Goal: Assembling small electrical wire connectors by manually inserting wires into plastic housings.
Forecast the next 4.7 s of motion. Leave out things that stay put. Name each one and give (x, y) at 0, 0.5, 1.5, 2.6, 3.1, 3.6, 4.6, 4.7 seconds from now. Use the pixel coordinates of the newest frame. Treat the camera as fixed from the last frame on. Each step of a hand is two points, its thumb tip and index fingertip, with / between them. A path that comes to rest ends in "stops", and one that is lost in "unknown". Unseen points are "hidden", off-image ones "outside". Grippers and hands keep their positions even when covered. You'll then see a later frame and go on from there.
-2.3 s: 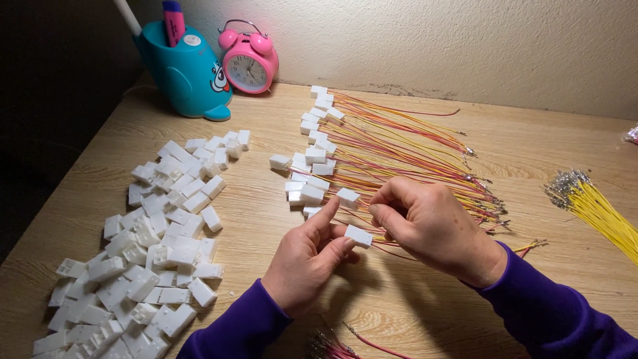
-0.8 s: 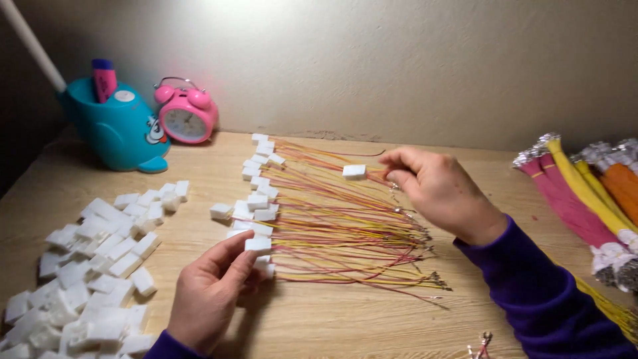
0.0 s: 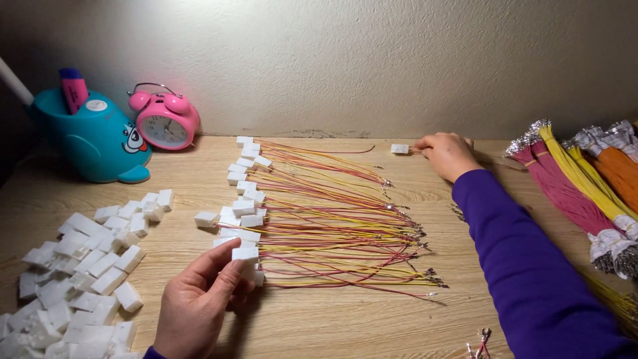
white connector with red and yellow wires: (245, 255) (250, 253) (248, 235) (246, 252) stops
red wire with metal terminals: hidden hidden hidden outside (379, 339) (387, 334) (399, 320) (394, 322)
left hand: (240, 265)/(241, 243) (243, 260)/(243, 237) (240, 245)/(241, 232) (271, 314)/(278, 295) (274, 354)/(270, 305) (156, 290)/(142, 293) (290, 309)/(285, 268) (287, 309)/(285, 267)
right hand: (422, 148)/(415, 148) (281, 292)/(270, 235) (371, 222)/(362, 216) outside (337, 356)/(334, 345) (342, 345)/(344, 339) (344, 310)/(346, 317) (341, 312)/(343, 321)

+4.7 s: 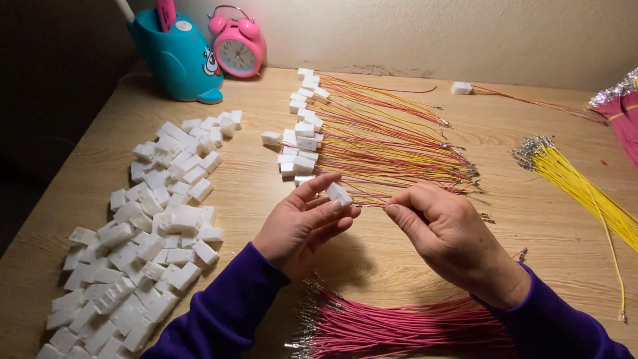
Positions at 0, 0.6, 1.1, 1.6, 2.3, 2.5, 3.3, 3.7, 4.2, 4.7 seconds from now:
white plastic housing: (340, 195) (336, 198) (341, 196) (345, 198) (350, 204) (352, 205) (358, 214) stops
red wire with metal terminals: (439, 221) (440, 222) (438, 221) (438, 222) (447, 223) (450, 225) (458, 239) (455, 240) (456, 242) (462, 246)
left hand: (340, 207)/(340, 177) (327, 192)/(330, 176) (333, 202)/(338, 179) (335, 201)/(337, 189) (343, 212)/(347, 192) (339, 205)/(347, 194) (351, 220)/(351, 201) (351, 220)/(353, 203) (355, 223)/(358, 206) (349, 223)/(352, 207)
right hand: (390, 209)/(391, 218) (391, 211)/(389, 218) (389, 214)/(388, 215) (388, 215)/(385, 214) (396, 206)/(400, 215) (399, 208)/(402, 219) (395, 217)/(400, 225) (388, 221)/(391, 230) (385, 226)/(389, 235) (385, 222)/(390, 226)

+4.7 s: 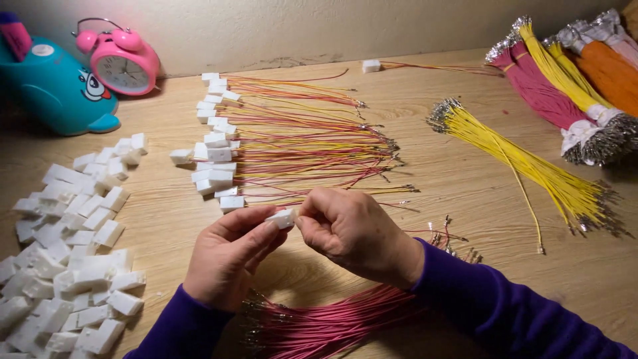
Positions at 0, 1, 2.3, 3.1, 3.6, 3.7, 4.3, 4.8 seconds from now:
white plastic housing: (282, 218) (279, 219) (259, 220) (267, 215) (265, 215) (264, 215) (270, 218) (271, 221)
red wire with metal terminals: (379, 227) (364, 227) (347, 227) (349, 224) (349, 221) (351, 222) (353, 226) (349, 210)
yellow wire with metal terminals: hidden hidden (532, 131) (381, 193) (363, 210) (366, 209) (361, 209) (347, 205)
left hand: (274, 229)/(276, 212) (268, 233)/(269, 213) (252, 230)/(255, 213) (259, 224)/(259, 210) (256, 224)/(257, 209) (256, 223)/(256, 210) (263, 226)/(262, 210) (264, 226)/(263, 210)
right hand: (304, 222)/(309, 225) (298, 222)/(302, 226) (488, 98)/(493, 107) (322, 197)/(331, 205) (297, 219)/(307, 221) (297, 216)/(307, 219) (292, 215)/(311, 221) (278, 217)/(291, 223)

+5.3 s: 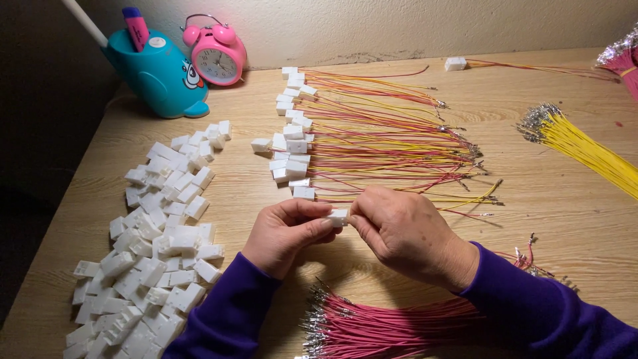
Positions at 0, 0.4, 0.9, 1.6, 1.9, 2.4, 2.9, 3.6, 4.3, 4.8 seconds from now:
white plastic housing: (338, 216) (340, 218) (340, 209) (302, 121) stops
white plastic housing: hidden hidden hidden hidden hidden hidden (348, 188) (365, 191) stops
left hand: (333, 223)/(331, 207) (335, 224)/(333, 210) (334, 216)/(331, 198) (275, 112)/(278, 99) (233, 125)/(229, 128) (277, 118)/(273, 97) (339, 190)/(340, 171) (364, 204)/(350, 173) (361, 198)/(356, 181) (363, 203)/(350, 177)
right hand: (351, 215)/(359, 222) (349, 216)/(362, 223) (364, 214)/(364, 215) (444, 135)/(438, 118) (432, 142)/(426, 129) (406, 168)/(393, 156) (355, 219)/(349, 186) (366, 196)/(361, 182) (367, 204)/(362, 183) (365, 201)/(364, 164)

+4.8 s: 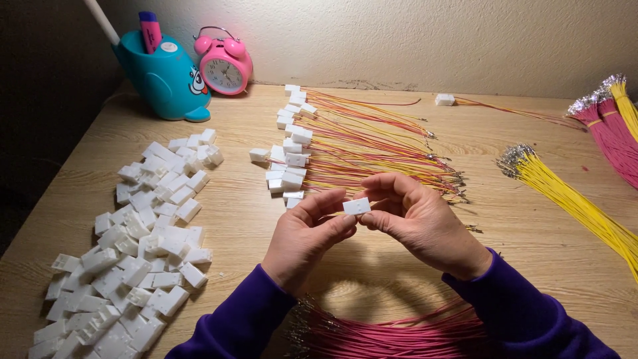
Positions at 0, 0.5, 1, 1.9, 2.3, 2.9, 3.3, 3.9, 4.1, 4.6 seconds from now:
white plastic housing: (357, 206) (355, 205) (356, 207) (351, 206) (353, 212) (341, 206) (343, 209) (348, 211) stops
red wire with metal terminals: hidden hidden hidden hidden hidden hidden (401, 324) (393, 309) (400, 292) (451, 253)
left hand: (355, 219)/(344, 193) (353, 216)/(343, 192) (351, 223)/(344, 192) (344, 214)/(346, 197) (345, 214)/(347, 204) (333, 210)/(333, 198) (335, 212)/(336, 200) (338, 215)/(340, 201) stops
right hand: (358, 217)/(359, 181) (362, 215)/(363, 182) (361, 220)/(357, 187) (361, 219)/(357, 192) (359, 215)/(357, 206) (468, 236)/(464, 232) (340, 329)/(349, 320) (349, 300)/(361, 298) (359, 280)/(358, 281) (391, 250)/(375, 238)

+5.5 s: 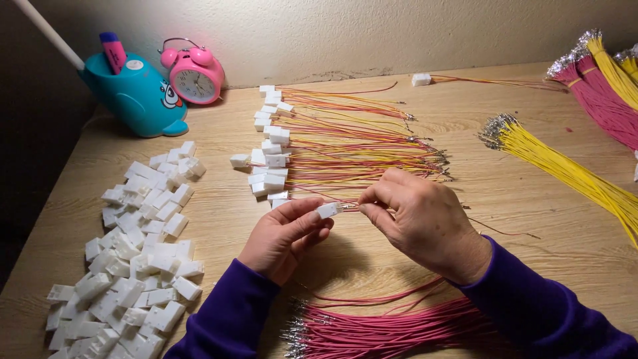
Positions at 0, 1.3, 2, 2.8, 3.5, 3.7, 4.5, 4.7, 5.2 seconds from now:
white plastic housing: (328, 209) (337, 215) (335, 211) (325, 211) (315, 205) (317, 207) (329, 212) stops
red wire with metal terminals: (434, 211) (424, 225) (420, 225) (415, 227) (399, 220) (400, 221) (412, 228) (408, 228) (406, 223)
yellow wire with metal terminals: hidden hidden hidden hidden (578, 167) (575, 169) (555, 168) (463, 194) (425, 207)
left hand: (319, 217)/(322, 203) (330, 221)/(329, 205) (327, 217)/(326, 203) (314, 223)/(313, 207) (302, 215)/(306, 200) (304, 216)/(308, 201) (316, 220)/(320, 206) (317, 216)/(320, 205) (319, 213)/(319, 201)
right hand: (363, 205)/(364, 203) (352, 214)/(359, 221) (352, 211)/(350, 215) (350, 211)/(351, 213) (510, 127)/(520, 130) (511, 128)/(517, 136) (480, 139)/(478, 141) (400, 184)/(399, 190) (354, 206)/(354, 208)

